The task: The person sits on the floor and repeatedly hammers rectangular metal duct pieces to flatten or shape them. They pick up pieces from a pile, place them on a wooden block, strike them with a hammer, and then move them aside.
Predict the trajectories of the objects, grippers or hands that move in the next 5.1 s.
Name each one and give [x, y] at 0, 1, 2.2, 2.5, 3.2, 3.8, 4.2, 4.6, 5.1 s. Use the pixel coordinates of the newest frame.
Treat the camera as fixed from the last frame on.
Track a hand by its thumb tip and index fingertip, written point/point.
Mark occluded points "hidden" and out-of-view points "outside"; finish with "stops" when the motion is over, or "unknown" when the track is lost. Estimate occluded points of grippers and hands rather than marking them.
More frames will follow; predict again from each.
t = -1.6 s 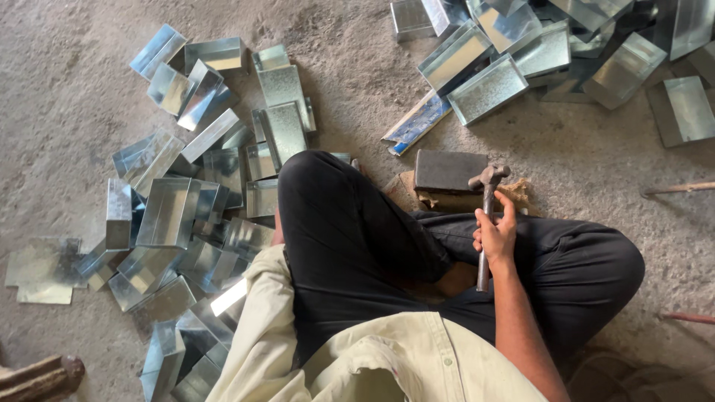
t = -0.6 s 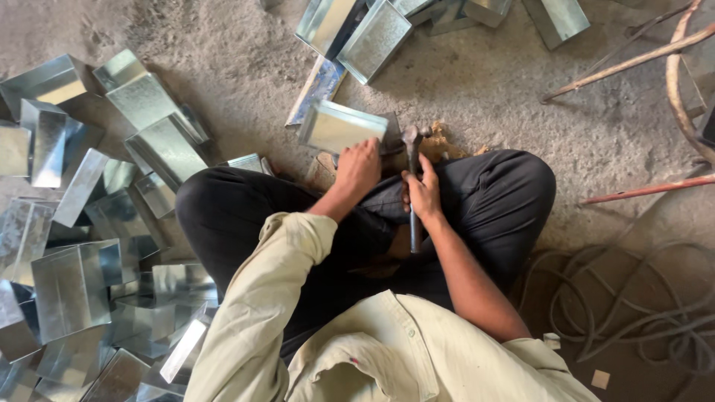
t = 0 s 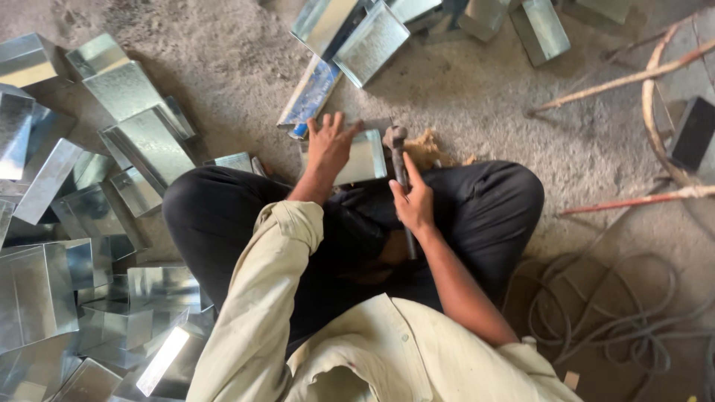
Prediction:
ball-peen hammer: [402, 179] [454, 139] [396, 134] [379, 130] [432, 139] [410, 176] [424, 158] [415, 162] [431, 163]
rectangular sheet-metal box: [349, 157] [343, 138] [375, 130] [375, 123] [340, 139] [350, 138] [341, 127] stops
left hand: [340, 139]/[357, 120] [355, 129]/[356, 117] [356, 144]/[345, 122] [360, 137]/[347, 115] [347, 125]/[348, 117] [345, 124]/[346, 105] [365, 152]/[350, 144] [363, 148]/[351, 142] [364, 135]/[349, 132]
right hand: [392, 178]/[406, 149] [440, 155]/[464, 121] [389, 152]/[393, 107] [373, 146]/[373, 104] [427, 150]/[443, 109] [402, 172]/[410, 146] [416, 171]/[430, 144] [410, 171]/[419, 146] [427, 167]/[439, 136]

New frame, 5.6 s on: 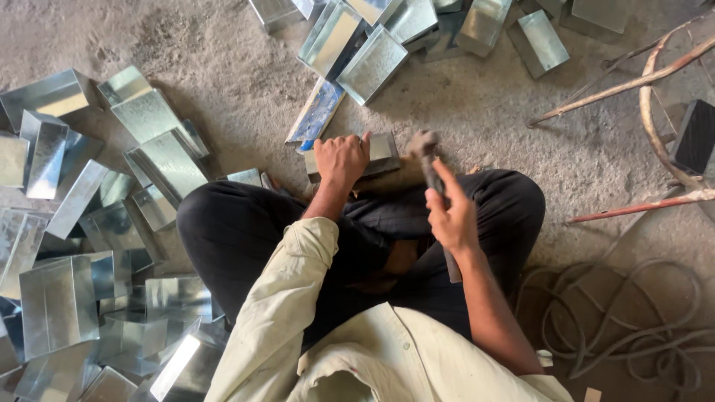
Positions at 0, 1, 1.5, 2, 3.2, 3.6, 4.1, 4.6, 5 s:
ball-peen hammer: [435, 190] [425, 191] [411, 215] [432, 224] [438, 152] [436, 161] [399, 147] [375, 156] [415, 163]
rectangular sheet-metal box: [350, 152] [374, 149] [346, 145] [358, 159] [360, 151] [392, 141] [386, 142] [387, 142] [373, 146]
left hand: [368, 134]/[352, 153] [340, 148]/[350, 164] [354, 142]/[340, 145] [361, 162]/[371, 130] [370, 145]/[371, 134] [367, 151]/[366, 133] [367, 156]/[358, 133] [367, 155]/[351, 129] [357, 153]/[353, 126]
right hand: [428, 193]/[436, 161] [420, 221]/[431, 187] [410, 226]/[413, 198] [431, 231]/[433, 205] [430, 166]/[443, 134] [434, 167]/[446, 130] [395, 155]/[393, 116] [375, 163]/[374, 130] [413, 168]/[420, 134]

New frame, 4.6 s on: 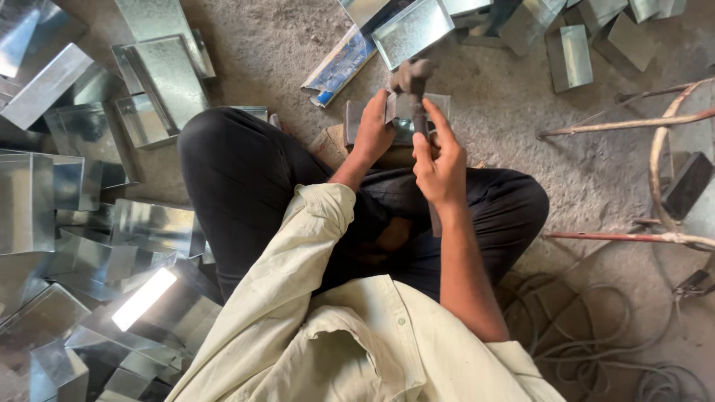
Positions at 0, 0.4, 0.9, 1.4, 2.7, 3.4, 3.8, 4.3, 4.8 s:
ball-peen hammer: [421, 128] [455, 149] [440, 167] [437, 172] [471, 165] [445, 197] [454, 178] [464, 188] [429, 177]
rectangular sheet-metal box: [416, 116] [403, 115] [359, 113] [379, 99] [374, 123] [381, 118] [408, 121] [385, 102] [394, 106]
left hand: [390, 123]/[385, 90] [384, 117]/[390, 88] [394, 111]/[388, 79] [394, 133]/[398, 122] [412, 101]/[397, 115] [405, 95]/[396, 112] [378, 105]/[380, 120] [400, 113]/[394, 114] [392, 107]/[391, 78]
right hand: [419, 136]/[430, 100] [452, 153]/[469, 121] [434, 168]/[454, 144] [430, 171]/[447, 149] [463, 169]/[483, 140] [435, 201]/[455, 171] [441, 194]/[465, 165] [455, 201]/[479, 172] [419, 177]/[438, 157]

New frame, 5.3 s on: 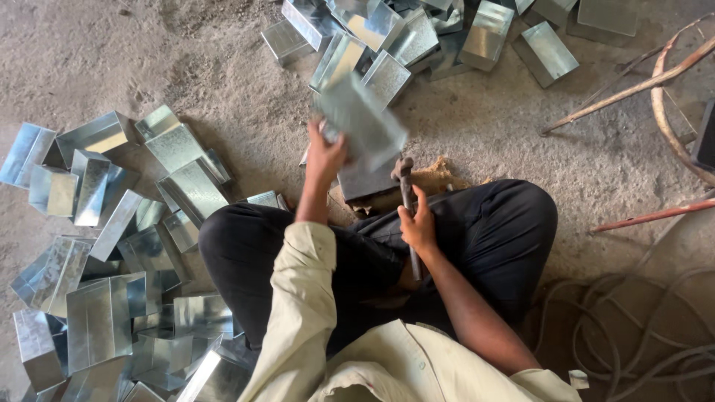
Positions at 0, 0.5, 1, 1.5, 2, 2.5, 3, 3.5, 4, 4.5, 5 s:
ball-peen hammer: [408, 204] [391, 205] [390, 205] [394, 209] [398, 205] [399, 202] [403, 192] [389, 176] [390, 171] [397, 178] [412, 175]
rectangular sheet-metal box: hidden hidden hidden hidden hidden [75, 177] [348, 176] [344, 174] [345, 173] [350, 172] [353, 158]
left hand: [342, 138]/[322, 120] [169, 199]/[141, 181] [230, 262]/[218, 254] [246, 242]/[243, 238] [235, 241]/[236, 243] [81, 214]/[63, 204] [341, 158]/[347, 146] [336, 158]/[352, 144] [336, 158]/[354, 145] [341, 156]/[356, 146] [372, 146]/[370, 138]
right hand: [400, 209]/[413, 187] [376, 207]/[386, 190] [375, 206]/[386, 202] [379, 210]/[390, 206] [382, 206]/[392, 198] [391, 197]/[395, 196] [391, 197]/[409, 170] [386, 178]/[389, 155] [385, 173]/[390, 150] [392, 181]/[396, 158] [405, 172]/[405, 156]

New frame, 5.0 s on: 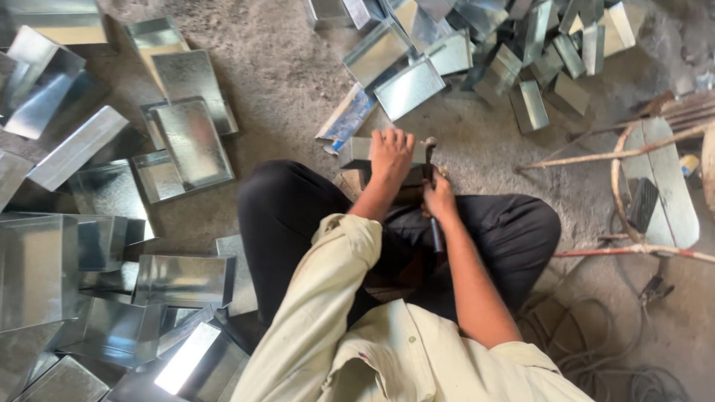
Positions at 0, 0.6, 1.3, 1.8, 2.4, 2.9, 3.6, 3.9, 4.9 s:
ball-peen hammer: [430, 184] [417, 194] [421, 199] [449, 190] [473, 200] [446, 167] [481, 186] [465, 191] [439, 197]
rectangular sheet-metal box: [383, 154] [369, 161] [372, 168] [369, 168] [399, 156] [417, 156] [377, 167] [374, 170] [378, 130]
left hand: [407, 147]/[407, 139] [390, 155]/[392, 146] [390, 163]/[392, 157] [389, 157]/[389, 153] [393, 158]/[397, 143] [396, 163]/[395, 140] [397, 160]/[398, 152] [391, 159]/[394, 152] [400, 163]/[391, 150]
right hand: [425, 180]/[427, 165] [415, 191]/[419, 175] [415, 190]/[430, 178] [445, 191]/[453, 169] [470, 204]/[483, 177] [443, 174]/[448, 143] [471, 202]/[492, 175] [459, 196]/[474, 171] [433, 200]/[448, 177]

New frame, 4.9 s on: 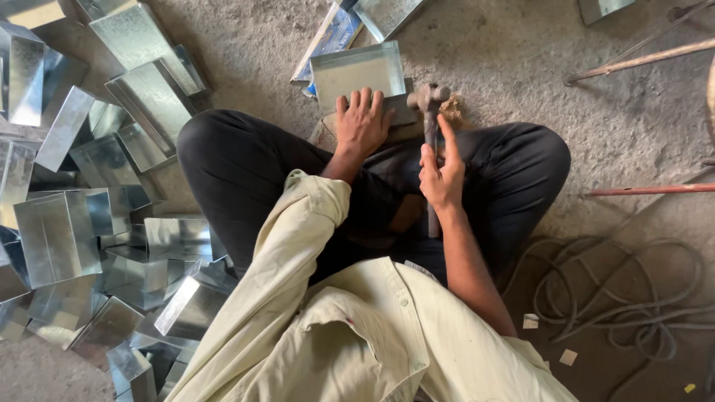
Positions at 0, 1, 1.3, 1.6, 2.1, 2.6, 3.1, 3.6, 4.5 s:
ball-peen hammer: [431, 142] [473, 146] [436, 164] [431, 157] [429, 164] [431, 167] [430, 160] [449, 159] [444, 145]
rectangular sheet-metal box: [357, 76] [357, 119] [355, 125] [356, 120] [355, 122] [392, 93] [395, 98] [343, 91] [358, 131]
left hand: [390, 108]/[378, 96] [387, 98]/[365, 114] [386, 100]/[366, 115] [388, 100]/[365, 117] [388, 100]/[365, 118] [354, 85]/[363, 108] [354, 89]/[366, 110] [375, 96]/[370, 84] [366, 110]/[383, 93]
right hand: [423, 147]/[440, 115] [462, 172]/[492, 143] [432, 166]/[443, 137] [423, 159]/[433, 129] [421, 167]/[432, 137] [423, 180]/[444, 144] [426, 189]/[445, 151] [446, 170]/[458, 134] [437, 156]/[449, 124]

